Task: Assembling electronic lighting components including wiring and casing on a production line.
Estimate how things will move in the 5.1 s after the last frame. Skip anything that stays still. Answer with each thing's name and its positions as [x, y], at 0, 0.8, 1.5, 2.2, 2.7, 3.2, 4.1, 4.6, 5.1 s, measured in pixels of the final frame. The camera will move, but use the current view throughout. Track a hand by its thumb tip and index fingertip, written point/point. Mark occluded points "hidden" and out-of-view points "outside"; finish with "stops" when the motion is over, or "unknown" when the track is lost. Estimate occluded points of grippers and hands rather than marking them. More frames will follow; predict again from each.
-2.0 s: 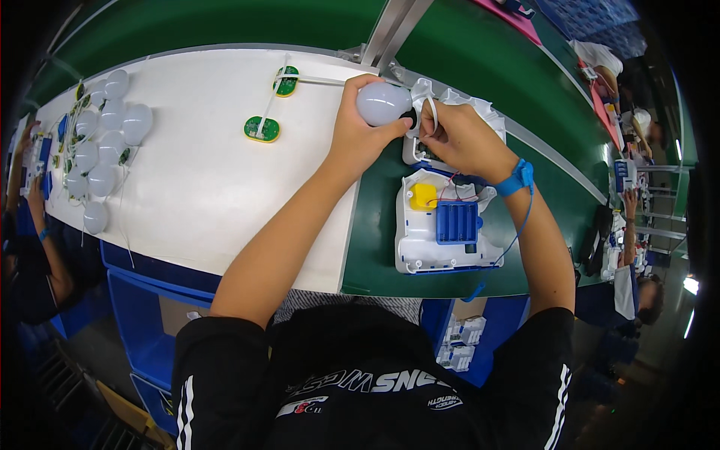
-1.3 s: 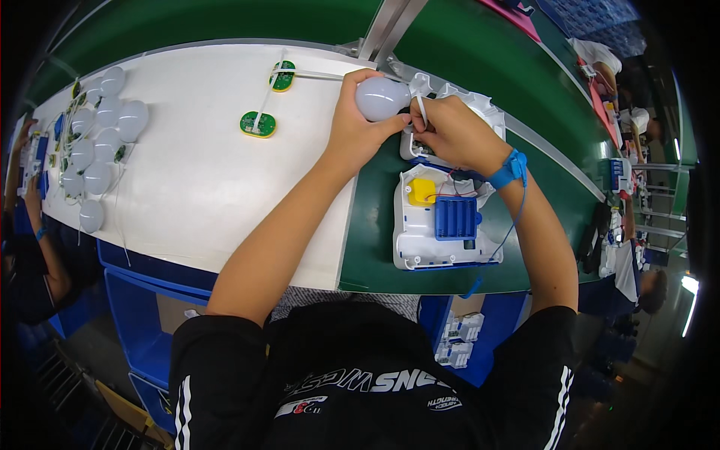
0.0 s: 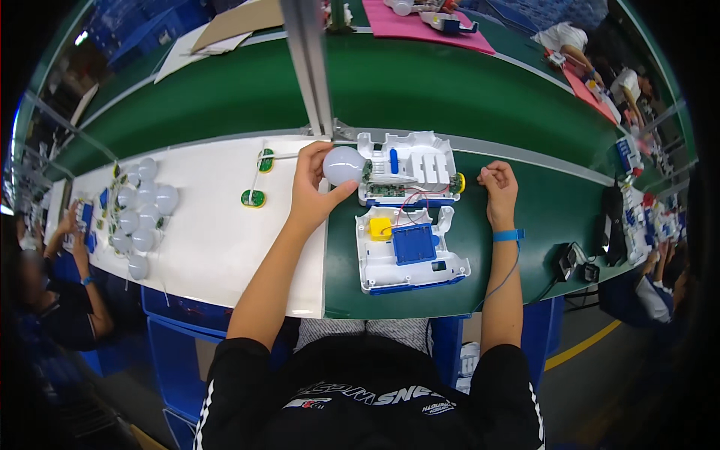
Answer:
white light bulb: [343, 165] [368, 155] [391, 135] [375, 54] hidden hidden hidden hidden hidden
white casing half with circuit board: [407, 166] [408, 167] [424, 153] [397, 51] [392, 85] stops
white casing half with yellow part and battery holder: [407, 250] [407, 250] [424, 232] [457, 88] [460, 108] stops
white casing half with yellow part: hidden hidden hidden hidden hidden [268, 358] [276, 347] [268, 355] [201, 371]
blue battery holder with wires: hidden hidden hidden hidden hidden hidden hidden [278, 359] [217, 360]
left hand: [357, 183]/[334, 143] [369, 206]/[356, 185] [381, 179]/[381, 168] [402, 81]/[396, 74] [359, 208]/[356, 196] [222, 365]/[217, 365] [277, 341]/[270, 336] [265, 345]/[266, 338] [210, 382]/[199, 372]
right hand: [483, 171]/[488, 167] [435, 291]/[441, 269] [414, 272]/[412, 263] [468, 117]/[467, 106] [440, 194]/[455, 197] [388, 257]/[396, 258] [402, 250]/[412, 253] [399, 250]/[409, 256] [393, 254]/[403, 259]

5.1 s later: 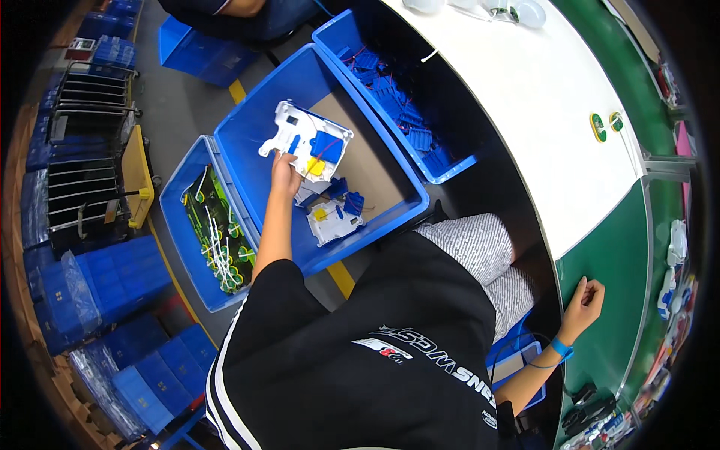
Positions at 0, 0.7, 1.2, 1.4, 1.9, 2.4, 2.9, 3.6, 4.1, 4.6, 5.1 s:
white casing half with yellow part: [308, 142] [613, 243] [630, 287] [626, 279] [634, 298] stops
blue battery holder with wires: [327, 146] [584, 219] [625, 312] [624, 326] [597, 323] [568, 333] [563, 338] [586, 345] [604, 364] stops
yellow oval button with green circuit board and cable: [599, 127] [599, 127] [599, 127] [599, 127] [599, 127] [599, 127] [599, 127] [599, 127] [579, 110] [595, 100] [641, 315]
left hand: [296, 157]/[292, 136] [537, 224]/[547, 178] [587, 271]/[593, 232] [588, 258]/[589, 225] [585, 293]/[571, 298] [576, 332]/[581, 319] [557, 338]/[568, 336] [577, 344]/[593, 339] [585, 125]/[580, 96] [604, 109]/[598, 76] [631, 333]/[650, 316]
right hand: [586, 278]/[585, 288] [582, 311]/[608, 305] [631, 332]/[626, 325] [625, 348]/[621, 346] [606, 351]/[598, 339] [599, 355]/[590, 350] [617, 351]/[613, 331] [620, 373]/[623, 363] [616, 374]/[613, 367] [621, 374]/[623, 363] [616, 374]/[617, 365]

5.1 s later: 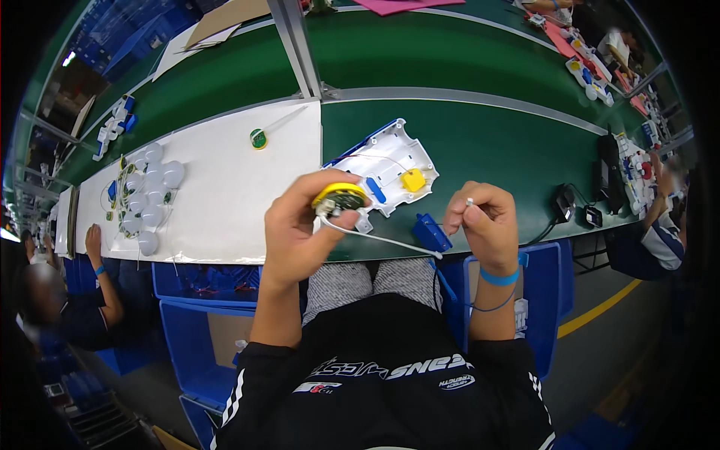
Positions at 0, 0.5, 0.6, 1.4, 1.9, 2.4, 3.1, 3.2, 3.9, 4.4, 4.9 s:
blue battery holder with wires: [431, 233] [441, 234] [440, 237] hidden hidden hidden hidden hidden hidden hidden [393, 263]
yellow oval button with green circuit board and cable: [341, 199] [399, 192] [402, 194] [407, 199] [415, 208] [418, 214] [405, 214] [410, 218] [410, 221] [406, 230] [337, 247]
left hand: [357, 218]/[350, 177] [407, 206]/[405, 178] [404, 209]/[406, 181] [396, 220]/[401, 186] [397, 228]/[405, 196] [397, 235]/[417, 203] [398, 233]/[406, 204] [398, 236]/[408, 207] [391, 240]/[409, 208] [412, 253]/[413, 213] [351, 269]/[346, 236]
right hand: [465, 213]/[454, 209] [431, 228]/[433, 225] [422, 230]/[426, 227] [422, 220]/[426, 223] [422, 228]/[427, 229] [425, 235]/[431, 235] [419, 237]/[430, 239] [419, 236]/[430, 238] [415, 237]/[422, 239] [419, 249]/[421, 247] [400, 267]/[397, 258]

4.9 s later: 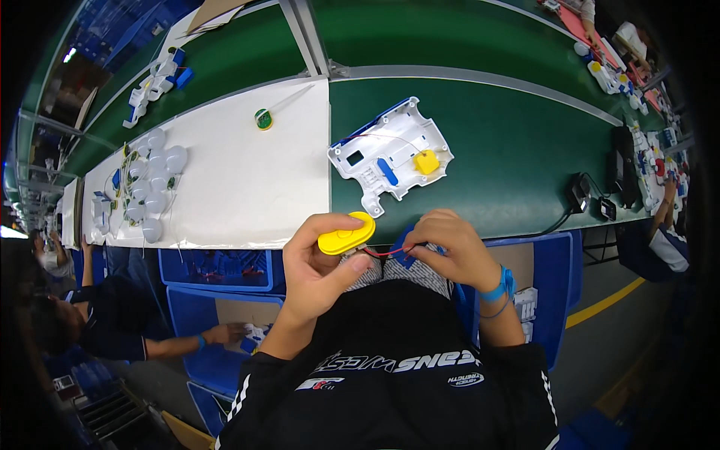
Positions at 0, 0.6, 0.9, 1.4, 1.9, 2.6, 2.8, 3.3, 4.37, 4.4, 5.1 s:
white casing half with yellow part: [390, 152] [390, 152] [390, 152] [399, 153] [410, 150] [412, 109] [404, 105] [377, 115] stops
blue battery holder with wires: [405, 249] [250, 207] [235, 183] [251, 192] [251, 192] [251, 192] [251, 192] [251, 192] [251, 192] [251, 192] [286, 202]
yellow oval button with green circuit board and cable: [347, 233] [152, 199] [206, 154] [256, 138] [256, 138] [256, 138] [256, 138] [256, 138] [263, 137] [263, 136] [287, 119]
white casing half with circuit board: hidden hidden [523, 311] [482, 305] [524, 310] [476, 208] [457, 212] [412, 207] [393, 193] [392, 192] [393, 210]
left hand: [361, 257]/[356, 222] [162, 197]/[152, 182] [218, 154]/[212, 144] [350, 164]/[350, 130] [380, 164]/[369, 132] [408, 146]/[409, 135] [407, 138]/[409, 121] [367, 172]/[365, 159] [264, 149]/[253, 126] [266, 148]/[259, 125] [297, 130]/[317, 104]
right hand: [412, 254]/[410, 244] [571, 254]/[558, 256] [509, 311]/[513, 312] [476, 316]/[496, 302] [525, 317]/[544, 313] [492, 216]/[507, 189] [473, 214]/[452, 190] [395, 207]/[386, 209] [416, 242]/[395, 234] [413, 246]/[394, 239] [310, 144]/[302, 108]

